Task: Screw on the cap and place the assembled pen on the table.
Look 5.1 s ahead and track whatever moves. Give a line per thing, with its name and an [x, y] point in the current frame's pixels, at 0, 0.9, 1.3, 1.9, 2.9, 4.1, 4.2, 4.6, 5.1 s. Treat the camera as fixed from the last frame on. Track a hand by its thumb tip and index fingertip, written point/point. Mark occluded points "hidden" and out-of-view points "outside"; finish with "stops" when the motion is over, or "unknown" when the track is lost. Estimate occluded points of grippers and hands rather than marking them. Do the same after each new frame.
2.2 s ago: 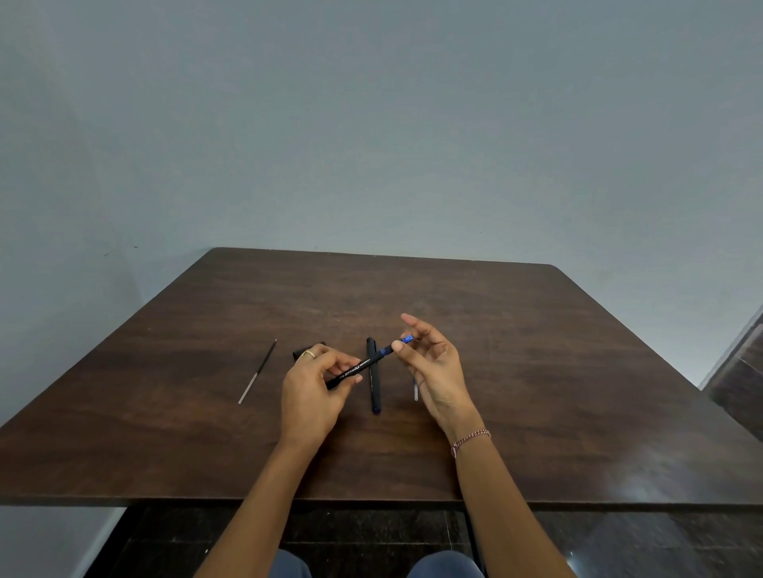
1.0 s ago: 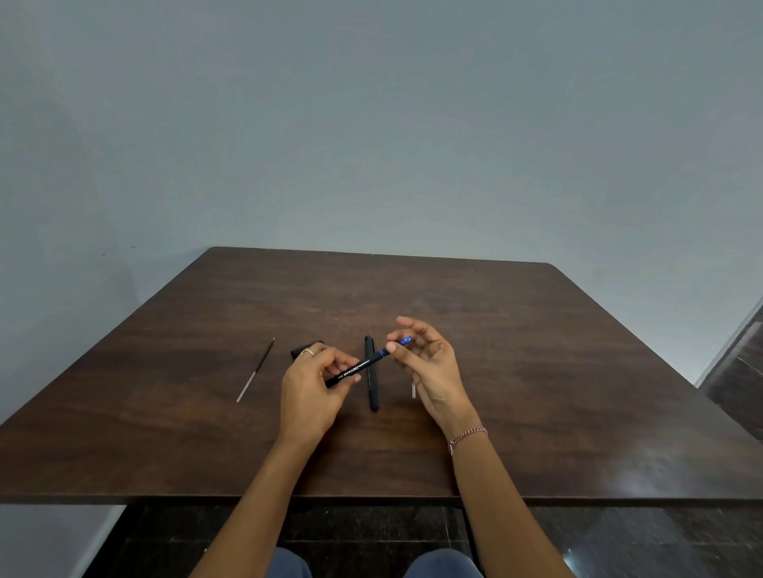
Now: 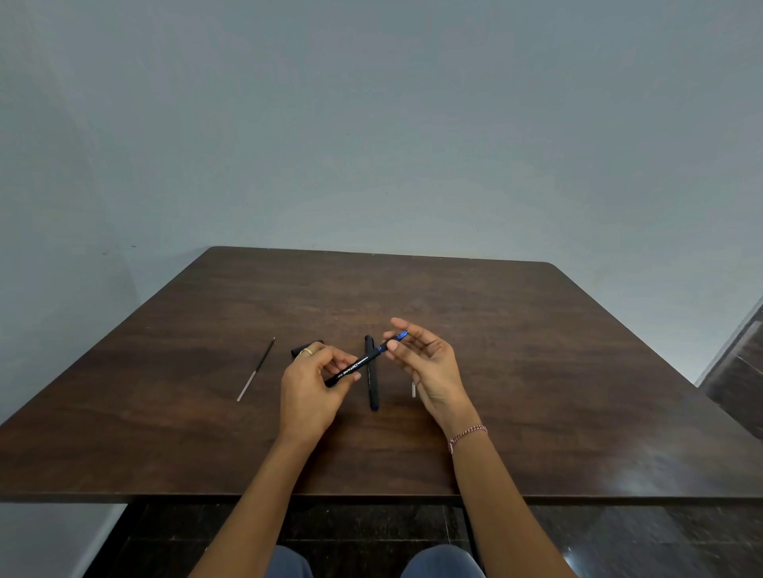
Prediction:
black pen with blue tip: [362, 361] [362, 360] [362, 361] [363, 360] [363, 360] [365, 364] [366, 363] [354, 350] [322, 325]
left hand: [357, 379]/[357, 363] [358, 379]/[357, 362] [357, 378]/[356, 363] [357, 377]/[356, 362] [358, 378]/[356, 364] [358, 380]/[356, 368] [359, 381]/[357, 368] [352, 369]/[345, 355] [324, 350]/[312, 337]
right hand: [388, 348]/[390, 325] [400, 333]/[393, 330] [395, 336]/[391, 333] [390, 345]/[398, 311] [384, 346]/[383, 330] [385, 349]/[387, 335] [385, 349]/[389, 337] [417, 328]/[412, 318] [430, 324]/[423, 319]

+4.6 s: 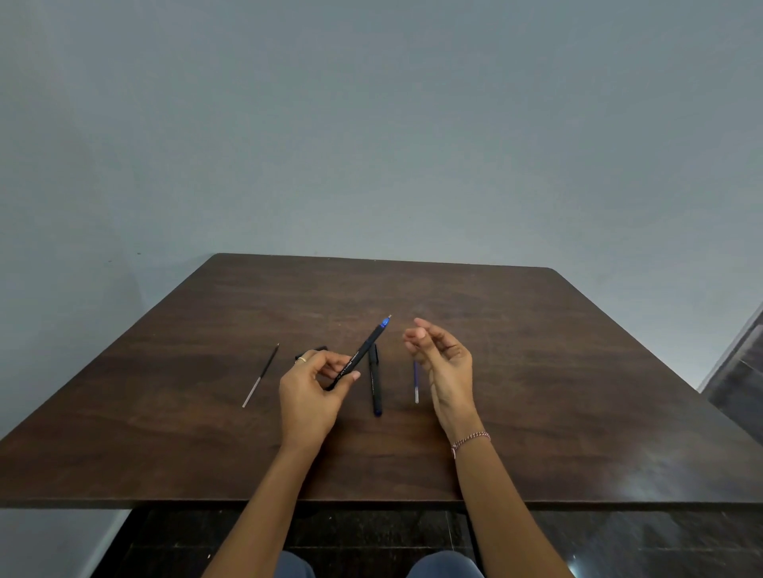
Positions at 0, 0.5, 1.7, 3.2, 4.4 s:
black pen with blue tip: [358, 355] [326, 331] [285, 337] [350, 363] [349, 363]
black pen cap with blue clip: [310, 352] hidden hidden [409, 322] [410, 323]
left hand: [356, 375]/[349, 360] [328, 355]/[316, 343] [295, 355]/[282, 346] [342, 381]/[340, 370] [339, 380]/[337, 369]
right hand: [419, 333]/[414, 324] [433, 329]/[426, 325] [302, 339]/[322, 350] [407, 326]/[421, 313] [409, 325]/[421, 315]

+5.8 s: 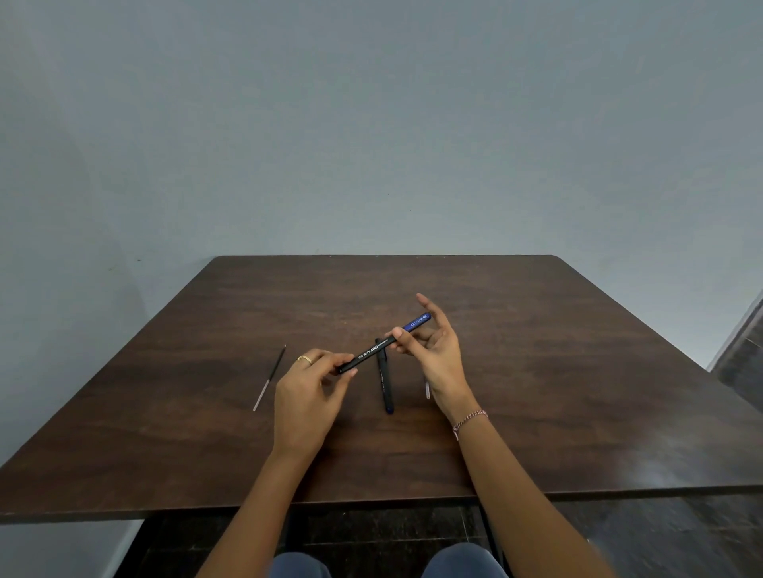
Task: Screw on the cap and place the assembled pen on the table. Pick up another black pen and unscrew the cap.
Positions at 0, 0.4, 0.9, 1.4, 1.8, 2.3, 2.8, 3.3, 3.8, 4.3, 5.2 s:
black pen with blue tip: [377, 347] [394, 345] [391, 347] [393, 354] [399, 350] [520, 369] [532, 367] [528, 369] stops
black pen cap with blue clip: [415, 323] [420, 315] [411, 315] [410, 318] [419, 319] [512, 336] [516, 344] stops
black pen barrel: [385, 383] [385, 383] [385, 383] [385, 383] [385, 383] [385, 383] [385, 383] [385, 383] [385, 383] [385, 383] [379, 366]
black pen cap with blue clip: [381, 354] [381, 354] [381, 354] [381, 354] [381, 354] [381, 354] [381, 354] [381, 354] [381, 354] [381, 354] [378, 328]
left hand: [354, 372]/[354, 356] [367, 387]/[371, 362] [368, 391]/[368, 370] [376, 401]/[375, 380] [389, 389]/[377, 341] [537, 402]/[498, 325] [561, 394]/[509, 336] [558, 396]/[514, 335] [556, 384]/[516, 328] [423, 373]/[375, 317] [389, 403]/[348, 326]
right hand: [394, 332]/[416, 297] [407, 324]/[423, 300] [386, 344]/[415, 298] [392, 341]/[411, 304] [440, 315]/[423, 307] [532, 319]/[509, 324] [534, 316]/[524, 333] [525, 321]/[512, 333] [531, 320]/[524, 332] [469, 279]/[464, 285] [376, 327]/[368, 310]

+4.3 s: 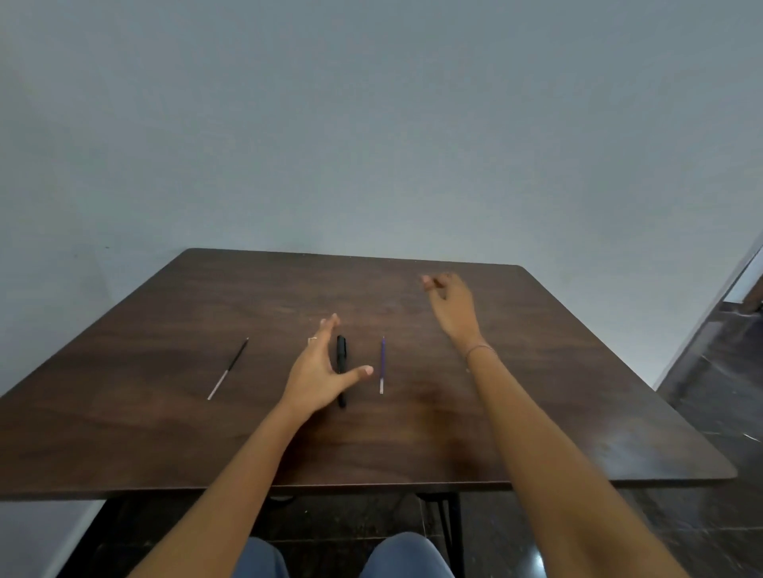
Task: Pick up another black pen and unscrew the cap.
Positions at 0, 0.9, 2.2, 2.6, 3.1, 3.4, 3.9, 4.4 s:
black pen barrel: [342, 372] [334, 360] [330, 369] [324, 375] [310, 368] stops
black pen cap with blue clip: [341, 347] [337, 323] [330, 320] [314, 329] [306, 320] [301, 325] [292, 324] [256, 316]
left hand: [375, 367]/[334, 312] [341, 395]/[307, 320] [308, 330]/[327, 335] [311, 322]/[332, 319] [305, 320]/[321, 317] [305, 320]/[313, 321] [294, 316]/[302, 319] [259, 314]/[258, 312]
right hand: [426, 280]/[423, 286] [336, 322]/[330, 305] [325, 346]/[322, 347] [315, 353]/[315, 360] [304, 362]/[300, 365] [305, 364]/[297, 370] [301, 370]/[296, 376] [297, 370]/[298, 368]

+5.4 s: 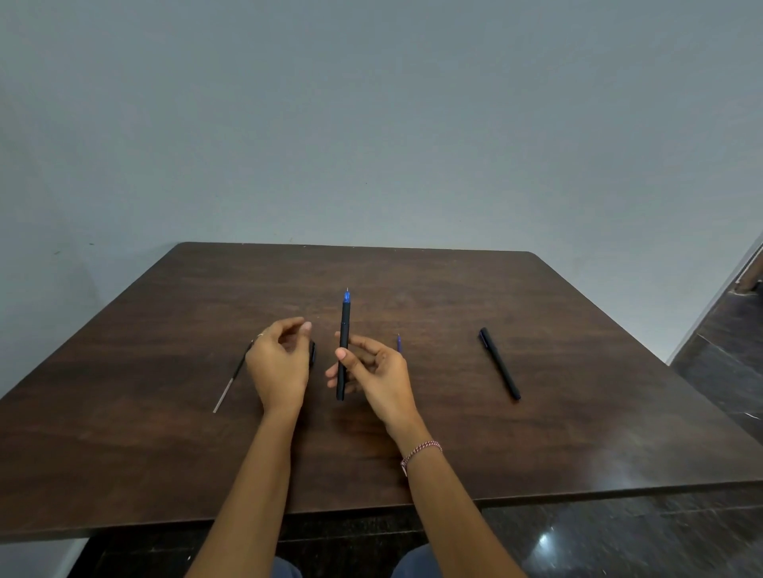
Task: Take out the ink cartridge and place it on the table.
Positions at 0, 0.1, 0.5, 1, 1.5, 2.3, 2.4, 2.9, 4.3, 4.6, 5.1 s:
black pen barrel: [342, 360] [339, 362] [331, 377] [330, 382] [332, 378] [330, 381] [332, 381] [331, 380] [330, 382] [331, 381] [329, 391]
black and blue pen tip section: [346, 305] [343, 306] [319, 320] [316, 325] [331, 320] [329, 320] [331, 319] [331, 317] [321, 320] [323, 318] [305, 312]
left hand: [305, 325]/[299, 319] [306, 321]/[310, 312] [316, 321]/[327, 303] [323, 327]/[312, 314] [329, 329]/[329, 308] [322, 322]/[330, 308] [321, 326]/[332, 310] [319, 328]/[329, 305] [320, 322]/[321, 304] [326, 329]/[322, 301] [309, 319]/[295, 299]
right hand: [337, 350]/[337, 336] [334, 354]/[331, 340] [321, 366]/[320, 358] [316, 377]/[322, 364] [320, 369]/[326, 356] [319, 370]/[326, 357] [320, 370]/[325, 357] [319, 367]/[326, 355] [317, 372]/[323, 359] [318, 369]/[325, 347] [314, 380]/[318, 350]

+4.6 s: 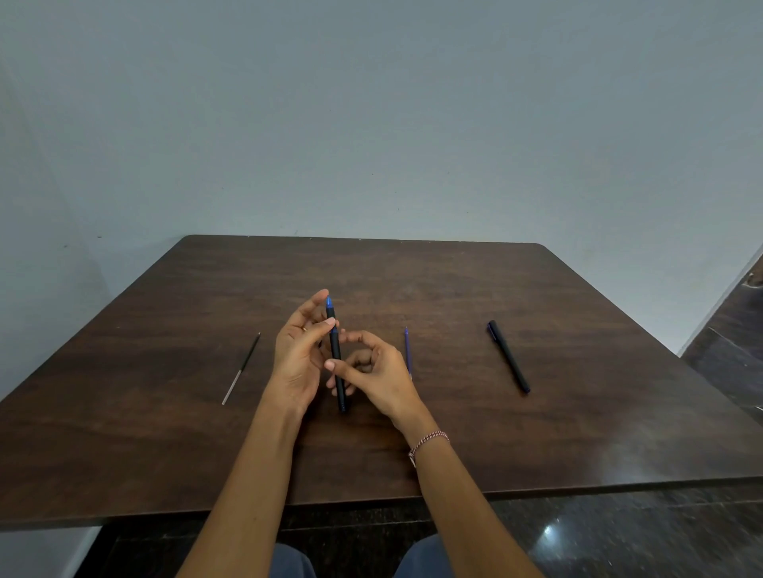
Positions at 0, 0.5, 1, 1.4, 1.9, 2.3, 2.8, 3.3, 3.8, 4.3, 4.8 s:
black and blue pen tip section: [330, 311] [312, 305] [287, 308] [299, 335] hidden hidden hidden hidden [304, 350] stops
blue ink cartridge: hidden [324, 336] [322, 326] [330, 319] [335, 317] [332, 316] [326, 321] [312, 326] [285, 315] [235, 314] [243, 356]
left hand: [333, 322]/[329, 294] [316, 312]/[301, 292] [288, 311]/[270, 302] [297, 338]/[290, 329] [297, 317]/[294, 309] [324, 310]/[326, 306] [330, 318]/[328, 310] [307, 309]/[303, 303] [267, 291]/[261, 286] [239, 311]/[229, 302] [250, 342]/[244, 342]
right hand: [325, 363]/[332, 340] [321, 373]/[326, 343] [322, 370]/[328, 340] [326, 362]/[336, 332] [327, 359]/[337, 335] [326, 361]/[337, 344] [324, 366]/[333, 348] [322, 372]/[327, 355] [322, 378]/[328, 363] [323, 372]/[329, 356] [325, 367]/[332, 350]

